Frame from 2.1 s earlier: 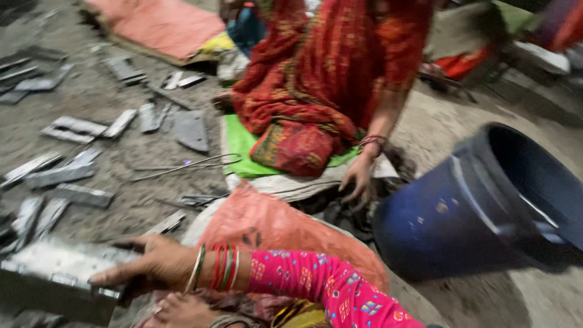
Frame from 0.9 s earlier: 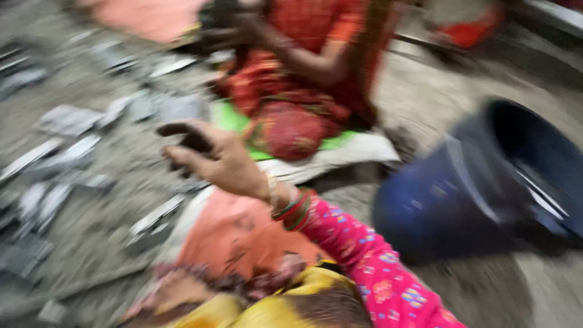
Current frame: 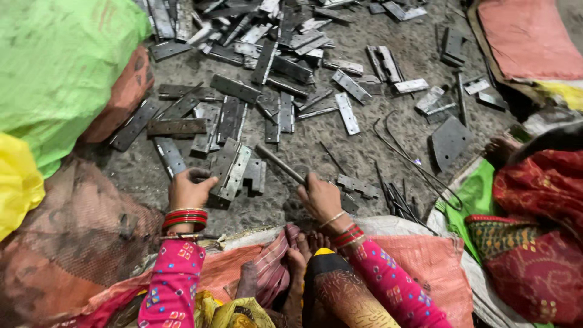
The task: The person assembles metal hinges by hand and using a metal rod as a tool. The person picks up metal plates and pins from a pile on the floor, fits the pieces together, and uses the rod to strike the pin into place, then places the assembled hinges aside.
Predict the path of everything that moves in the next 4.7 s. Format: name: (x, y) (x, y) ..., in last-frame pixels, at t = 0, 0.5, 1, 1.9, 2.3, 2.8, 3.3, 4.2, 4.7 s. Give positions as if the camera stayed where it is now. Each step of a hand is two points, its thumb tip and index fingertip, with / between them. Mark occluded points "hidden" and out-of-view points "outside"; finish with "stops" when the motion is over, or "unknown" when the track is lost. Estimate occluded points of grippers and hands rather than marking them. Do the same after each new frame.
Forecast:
thick metal rod: (282, 167) (311, 175) (289, 176) (254, 178) (268, 170) (296, 174) (271, 189) (320, 157) (291, 166)
steel hinge with holes: (230, 170) (230, 174) (224, 166) (238, 180) (242, 177) (220, 171) (220, 168) (232, 165) (229, 175)
left hand: (216, 178)/(207, 177) (220, 179)/(208, 179) (223, 180)/(211, 178) (216, 173)/(208, 166) (245, 185)/(224, 161) (212, 178)/(204, 175) (213, 175)/(205, 172) (232, 181)/(204, 160) (222, 185)/(197, 175)
right hand: (299, 189)/(310, 185) (300, 204)/(302, 200) (296, 209)/(299, 205) (279, 195)/(287, 193) (285, 195)/(295, 199) (295, 205)/(297, 204) (289, 203)/(298, 202) (324, 199)/(320, 201) (306, 197)/(314, 201)

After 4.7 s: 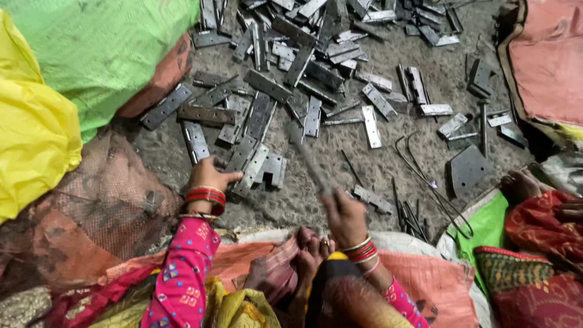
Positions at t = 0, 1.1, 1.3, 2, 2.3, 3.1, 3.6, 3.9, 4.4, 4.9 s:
thick metal rod: (312, 164) (295, 170) (316, 153) (277, 176) (314, 154) (308, 162) (349, 158) (325, 173) (294, 193) (309, 156)
steel hinge with holes: (247, 166) (253, 151) (258, 155) (254, 155) (248, 159) (261, 161) (242, 165) (241, 162) (244, 163) (260, 149)
left hand: (239, 174)/(216, 161) (245, 164)/(237, 153) (260, 176)/(255, 163) (251, 169)/(235, 149) (241, 169)/(226, 155) (258, 178)/(247, 159) (234, 167)/(224, 160) (230, 165)/(222, 161) (237, 164)/(229, 159) (257, 165)/(254, 156)
right hand: (323, 196)/(330, 201) (310, 200)/(319, 208) (326, 191)/(324, 196) (294, 200)/(308, 204) (323, 191)/(322, 191) (318, 193)/(323, 203) (347, 195)/(336, 198) (304, 204)/(307, 197) (301, 201)/(309, 200) (323, 190)/(324, 197)

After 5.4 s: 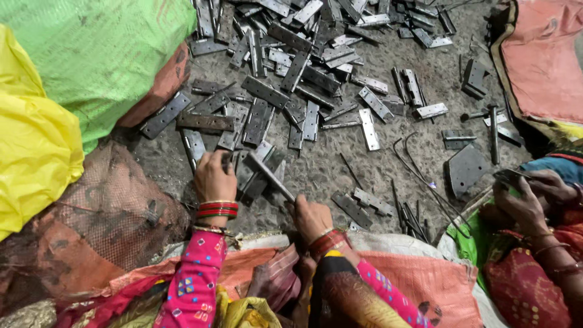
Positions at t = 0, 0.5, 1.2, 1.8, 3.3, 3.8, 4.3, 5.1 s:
thick metal rod: (272, 178) (302, 172) hidden hidden hidden hidden hidden (275, 160)
steel hinge with holes: (253, 170) (246, 157) (290, 177) (293, 174) hidden (483, 181) outside hidden
left hand: (231, 161)/(225, 152) (249, 176)/(229, 160) (292, 174)/(292, 171) (296, 174)/(285, 170) (324, 199)/(321, 189) unknown
right hand: (287, 205)/(301, 205) (310, 197)/(323, 201) (289, 198)/(285, 188) (305, 184)/(298, 183) (288, 182)/(289, 169) (456, 182)/(438, 161) outside (403, 91)/(424, 80)

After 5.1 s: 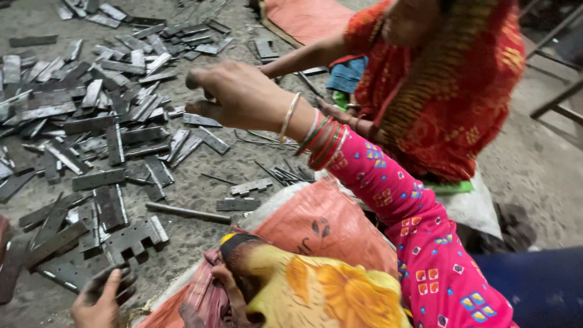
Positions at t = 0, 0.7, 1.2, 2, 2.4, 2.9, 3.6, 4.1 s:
bent wire hook: (269, 142) (293, 141) (283, 143) (154, 140) (8, 114) outside (109, 166) outside
left hand: (114, 275)/(115, 270) (141, 268)/(140, 263) (147, 262)/(145, 259) (155, 261)/(137, 258) (136, 276)/(131, 273) (165, 291)/(163, 288) (141, 286)/(137, 282) (179, 287)/(179, 283)
right hand: (189, 113)/(200, 91) (326, 153)/(327, 145) (307, 156)/(310, 148) (165, 162)/(164, 149) (72, 151)/(67, 131) (38, 164)/(41, 148) (155, 195)/(158, 185) outside

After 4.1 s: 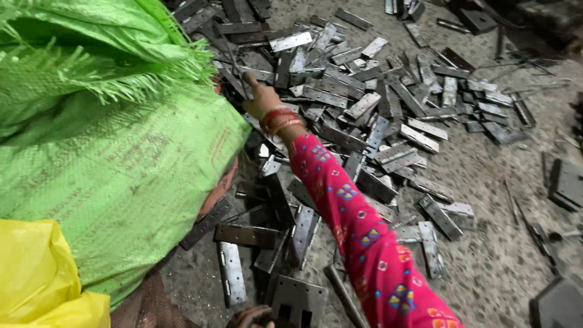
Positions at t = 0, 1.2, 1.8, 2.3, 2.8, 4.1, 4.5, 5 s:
bent wire hook: (232, 59) (285, 85) (295, 159) (339, 86) (329, 134) (347, 231) (360, 119) (327, 129)
left hand: (269, 315)/(267, 303) (268, 313)/(266, 302) (266, 316)/(264, 307) (269, 310)/(268, 301) (273, 311)/(271, 300) (288, 308)/(284, 295) (283, 305)/(281, 294) (280, 306)/(278, 294)
right hand: (247, 104)/(248, 71) (298, 147)/(309, 113) (317, 213)/(318, 185) (355, 135)/(361, 110) (331, 175)/(330, 151) (378, 287)/(372, 250) (368, 179)/(381, 147) (331, 177)/(334, 165)

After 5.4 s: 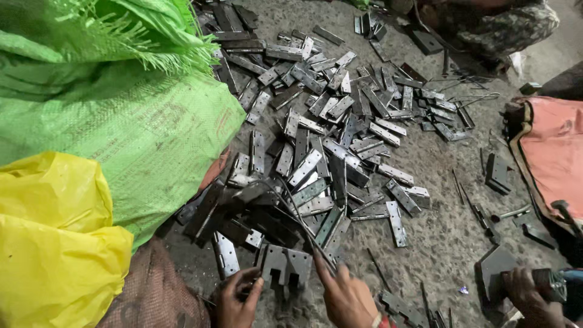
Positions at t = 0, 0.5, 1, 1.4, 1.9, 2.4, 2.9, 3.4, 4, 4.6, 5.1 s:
bent wire hook: (299, 219) (323, 86) (301, 79) (303, 218) (286, 80) (300, 164) (341, 122) (344, 153) (347, 186) (338, 144) (299, 120)
left hand: (258, 280)/(257, 272) (256, 283)/(253, 274) (255, 290)/(252, 285) (248, 267)/(247, 262) (253, 268)/(252, 261) (254, 264)/(254, 257) (253, 265)/(252, 258) (255, 250)/(253, 245) (253, 246)/(249, 241) (257, 260)/(255, 252) (256, 261)/(255, 253)
right hand: (332, 286)/(320, 251) (336, 135)/(343, 116) (298, 119)/(304, 112) (345, 263)/(339, 233) (313, 127)/(309, 103) (328, 220)/(321, 188) (363, 179)/(368, 148) (337, 156)/(342, 145) (372, 243)/(369, 204) (360, 199)/(364, 169) (313, 159)/(313, 134)

